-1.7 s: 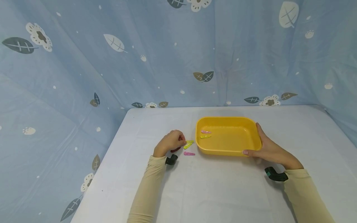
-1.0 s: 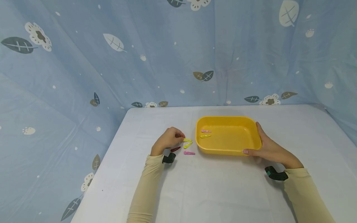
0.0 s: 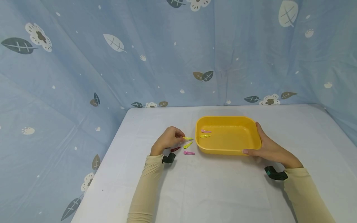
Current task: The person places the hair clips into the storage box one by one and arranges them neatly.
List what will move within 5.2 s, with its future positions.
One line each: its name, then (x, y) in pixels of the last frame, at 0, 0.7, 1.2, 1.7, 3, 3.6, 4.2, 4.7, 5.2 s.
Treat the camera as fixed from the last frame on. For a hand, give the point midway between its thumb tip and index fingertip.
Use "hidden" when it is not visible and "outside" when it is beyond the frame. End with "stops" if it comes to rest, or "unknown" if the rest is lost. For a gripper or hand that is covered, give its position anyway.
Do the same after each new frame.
yellow hair clip: (188, 139) (187, 134) (187, 131) (190, 129) (200, 130) (205, 134) (207, 136) (208, 138) (208, 140)
left hand: (184, 140) (183, 136) (183, 134) (186, 131) (196, 133) (201, 136) (202, 138) (203, 139) (204, 140)

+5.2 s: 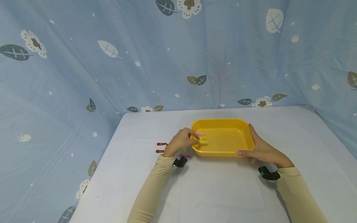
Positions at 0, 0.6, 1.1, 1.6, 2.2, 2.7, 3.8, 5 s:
left hand: (199, 143) (198, 144) (198, 144) (198, 145) (198, 145) (198, 141) (181, 128) (166, 132)

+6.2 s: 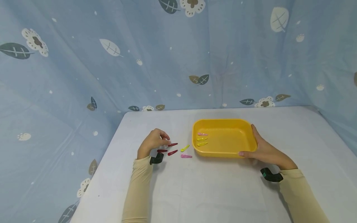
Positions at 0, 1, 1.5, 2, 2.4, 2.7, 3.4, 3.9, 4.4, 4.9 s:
red hair clip: (173, 144) (173, 144) (172, 144) (172, 144) (173, 144) (172, 144) (172, 140) (174, 135) (180, 129) (187, 127)
left hand: (168, 143) (168, 147) (168, 147) (167, 148) (167, 147) (167, 147) (167, 143) (169, 139) (175, 134) (182, 131)

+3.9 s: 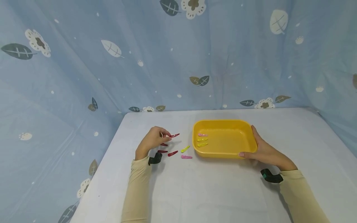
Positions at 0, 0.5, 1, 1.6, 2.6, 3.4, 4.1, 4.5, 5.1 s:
red hair clip: (175, 136) (180, 130) (187, 127) (196, 126) (207, 121) (213, 120) (216, 122) (217, 125) (218, 129)
left hand: (169, 139) (175, 135) (182, 132) (190, 130) (202, 124) (208, 124) (211, 125) (213, 127) (214, 131)

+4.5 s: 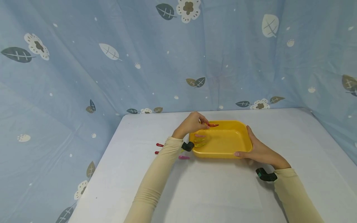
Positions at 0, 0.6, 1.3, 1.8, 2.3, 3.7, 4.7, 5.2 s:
red hair clip: (213, 125) (214, 129) (214, 132) (213, 134) stops
left hand: (209, 128) (210, 132) (210, 134) (209, 136) (209, 139) (208, 138) (203, 127) (187, 124)

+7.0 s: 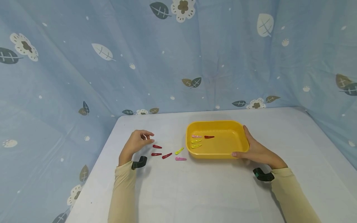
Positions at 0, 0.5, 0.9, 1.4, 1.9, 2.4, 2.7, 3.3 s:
left hand: (151, 139) (151, 145) (150, 147) stops

